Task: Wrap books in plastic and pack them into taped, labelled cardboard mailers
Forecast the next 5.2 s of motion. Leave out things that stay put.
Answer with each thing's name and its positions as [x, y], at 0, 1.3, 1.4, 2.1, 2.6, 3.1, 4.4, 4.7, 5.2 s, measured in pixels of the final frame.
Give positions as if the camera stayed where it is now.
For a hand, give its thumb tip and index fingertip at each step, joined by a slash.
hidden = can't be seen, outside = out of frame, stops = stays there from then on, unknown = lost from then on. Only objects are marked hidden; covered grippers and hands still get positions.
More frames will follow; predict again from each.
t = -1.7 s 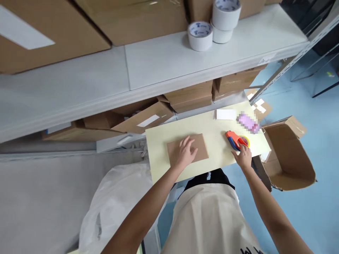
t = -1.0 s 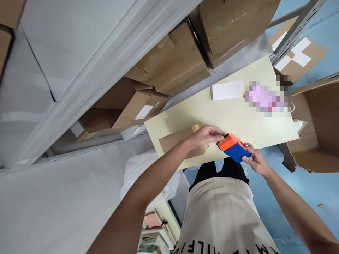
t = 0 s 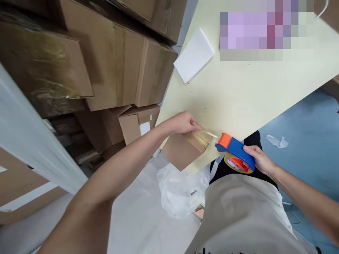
small cardboard box: [184, 147] [183, 150] [181, 151] [181, 146] [182, 143] [174, 139] [172, 140] [172, 141] [171, 143]
orange and blue tape dispenser: [236, 153] [219, 154] [213, 146] [194, 124] [235, 158] hidden [187, 118] [208, 131] [213, 143]
left hand: [200, 130]/[194, 133] [193, 155]/[194, 139] [188, 147]/[187, 131] [178, 132]/[173, 120] [172, 130]/[168, 120] [180, 141]/[158, 129] [189, 146]/[168, 130] unknown
right hand: [241, 146]/[240, 158] [223, 145]/[219, 151] [216, 135]/[214, 139] [201, 130]/[190, 114] [242, 165]/[232, 145] unknown

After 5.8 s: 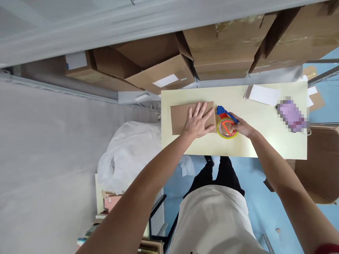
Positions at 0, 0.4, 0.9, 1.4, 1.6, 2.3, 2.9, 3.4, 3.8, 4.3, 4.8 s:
small cardboard box: [193, 119] [193, 119] [192, 119] [185, 122] [185, 122] [185, 122] [185, 122] [185, 122] [191, 129] [198, 131] [205, 129]
orange and blue tape dispenser: [226, 123] [231, 151] [227, 150] [232, 129] [230, 124] outside outside outside stops
right hand: [229, 127]/[226, 111] [237, 154]/[228, 137] [229, 156]/[227, 137] [235, 149]/[232, 143] [230, 151]/[228, 146] outside outside [217, 136]/[218, 126] [215, 130]/[218, 131] [223, 128]/[224, 127] [231, 123]/[234, 119]

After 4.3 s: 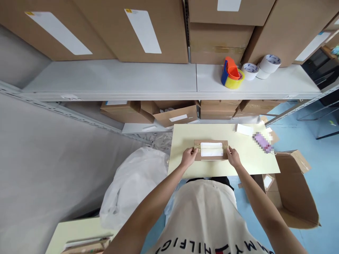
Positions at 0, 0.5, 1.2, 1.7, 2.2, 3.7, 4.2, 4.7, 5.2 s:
white adhesive label: hidden hidden hidden [241, 130] [244, 128] [232, 123] [237, 129] [231, 127] [230, 123]
left hand: [197, 148]/[197, 153] [200, 149]/[198, 147] [227, 137]/[226, 135] [236, 133]/[232, 133] [240, 129]/[239, 131] [230, 123]/[223, 113] [239, 123]/[239, 127] [233, 124]/[233, 124] [230, 120]/[230, 122]
right hand: [227, 147]/[225, 149] [231, 144]/[231, 143] [243, 139]/[242, 133] [244, 137]/[239, 136] [243, 135]/[242, 137] [241, 125]/[239, 126] [242, 124]/[239, 127] [247, 128]/[241, 123] [245, 128]/[241, 122]

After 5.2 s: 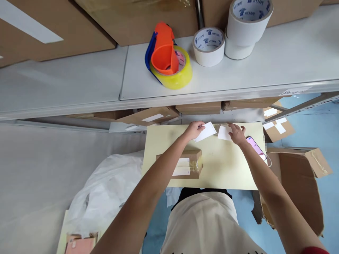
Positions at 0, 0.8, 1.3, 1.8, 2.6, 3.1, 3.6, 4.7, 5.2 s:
white adhesive label: [204, 131] [198, 161] [156, 198] [117, 222] [116, 222] [123, 219] [120, 204] [156, 177] [146, 183]
left hand: [205, 127]/[206, 129] [183, 164]/[183, 158] [149, 211]/[159, 197] [108, 251]/[129, 224] [121, 253]/[141, 228] [134, 239]/[144, 227] [127, 218]/[136, 218] [101, 148]/[98, 150] [103, 142]/[102, 135]
right hand: [231, 133]/[227, 124] [212, 158]/[217, 147] [159, 204]/[157, 199] [120, 236]/[126, 228] [130, 238]/[135, 230] [137, 235]/[139, 231] [122, 227]/[131, 218] [156, 188]/[167, 189] [145, 200]/[159, 195]

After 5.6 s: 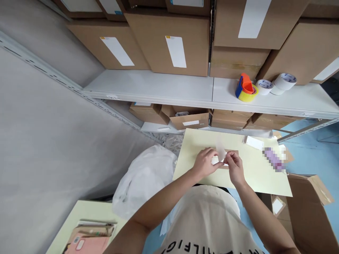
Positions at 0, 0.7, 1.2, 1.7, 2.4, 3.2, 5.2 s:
white adhesive label: [220, 151] [230, 158] [232, 163] [223, 161] [222, 158] [222, 158] [219, 159]
left hand: [221, 162]/[217, 159] [219, 156]/[216, 160] [215, 160]/[211, 162] [214, 159]/[212, 163] [213, 157]/[213, 160] [218, 165]/[219, 153] [211, 153]/[207, 151]
right hand: [226, 153]/[226, 157] [241, 159]/[239, 160] [240, 162]/[238, 164] [233, 162]/[231, 162] [230, 158]/[229, 159] [223, 166]/[224, 153] [232, 161]/[235, 156]

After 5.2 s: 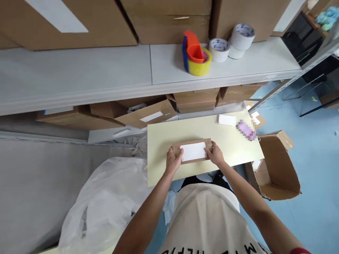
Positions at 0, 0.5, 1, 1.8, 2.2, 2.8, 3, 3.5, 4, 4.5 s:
small cardboard box: [192, 151] [273, 163] [319, 184] [279, 179] hidden hidden hidden hidden hidden hidden
white adhesive label: [193, 151] [263, 162] [303, 183] hidden hidden hidden hidden hidden hidden hidden
right hand: [207, 148]/[210, 142] [283, 169]/[280, 164] unknown

